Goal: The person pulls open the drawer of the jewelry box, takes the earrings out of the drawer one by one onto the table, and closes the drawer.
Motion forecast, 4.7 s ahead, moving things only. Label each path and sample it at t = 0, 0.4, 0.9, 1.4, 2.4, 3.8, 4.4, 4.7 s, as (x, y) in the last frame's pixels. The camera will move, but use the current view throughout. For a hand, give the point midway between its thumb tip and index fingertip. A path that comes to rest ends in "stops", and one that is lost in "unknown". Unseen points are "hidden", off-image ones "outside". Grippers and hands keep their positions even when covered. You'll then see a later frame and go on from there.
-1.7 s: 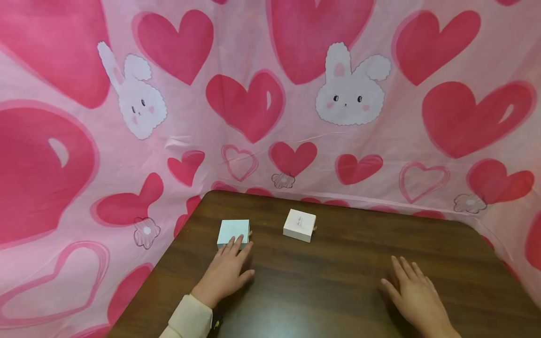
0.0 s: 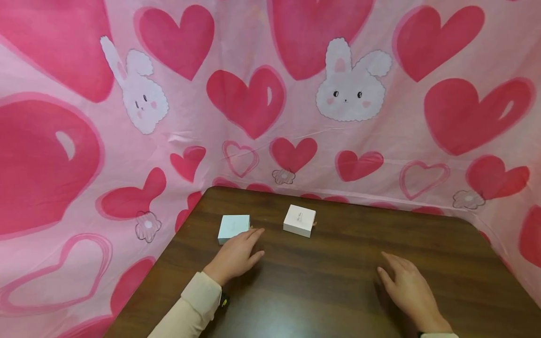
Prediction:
white jewelry box with sliding drawer: (299, 220) (299, 220) (299, 220) (299, 220) (303, 220) (319, 236) (326, 241) (331, 245)
left hand: (263, 244) (273, 237) (284, 228) (292, 220) (294, 220) (311, 234) (317, 239) (321, 242)
right hand: (383, 264) (382, 262) (382, 260) (388, 260) (386, 256) (373, 252) (367, 250) (365, 250)

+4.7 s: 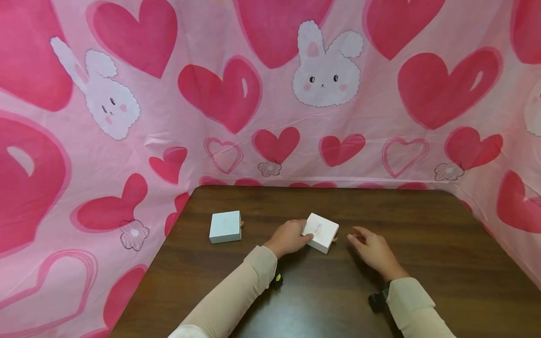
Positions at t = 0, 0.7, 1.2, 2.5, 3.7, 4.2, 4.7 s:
white jewelry box with sliding drawer: (320, 232) (332, 239) (337, 241) (341, 250) (344, 258) (344, 262) (345, 265)
left hand: (311, 230) (324, 236) (329, 243) (328, 257) (332, 267) (331, 272) (332, 274)
right hand: (353, 233) (352, 235) (354, 237) (354, 241) (358, 248) (357, 252) (358, 255)

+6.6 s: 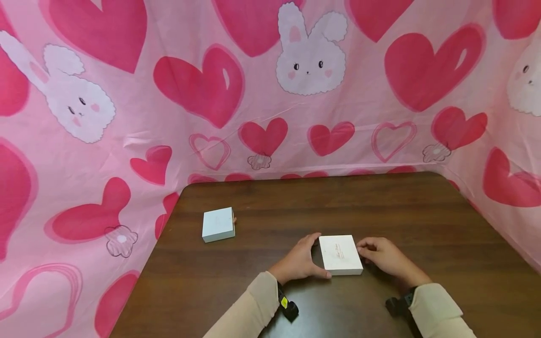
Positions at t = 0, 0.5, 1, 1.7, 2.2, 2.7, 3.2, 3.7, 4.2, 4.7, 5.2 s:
right hand: (358, 252) (358, 256) (359, 257) (362, 257) (364, 257) (366, 257) (368, 258) (370, 257) (374, 257) (378, 257) (379, 257)

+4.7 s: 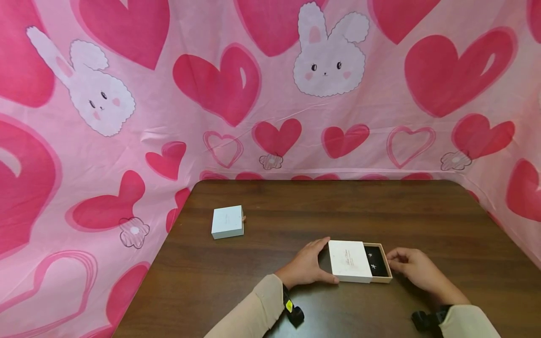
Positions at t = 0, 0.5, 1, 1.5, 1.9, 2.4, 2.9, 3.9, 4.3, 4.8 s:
right hand: (390, 266) (391, 266) (393, 267) (397, 259) (390, 252) (376, 255) (371, 260) stops

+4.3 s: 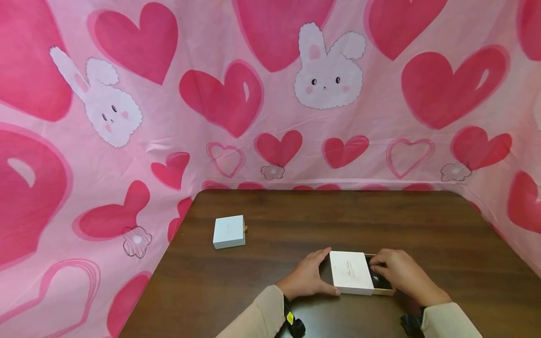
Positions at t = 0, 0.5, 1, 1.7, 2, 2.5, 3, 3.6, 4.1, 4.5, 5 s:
right hand: (374, 272) (373, 271) (375, 271) (376, 270) (376, 271) (377, 271) (379, 270) (381, 267) (387, 263) (389, 264) (391, 265)

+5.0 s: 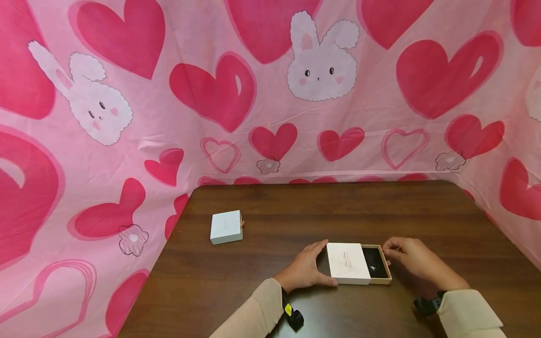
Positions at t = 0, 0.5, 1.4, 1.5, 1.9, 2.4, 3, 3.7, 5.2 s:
right hand: (387, 256) (389, 255) (392, 256) (392, 256) (394, 255) (393, 254) (393, 254) (393, 253) (397, 251)

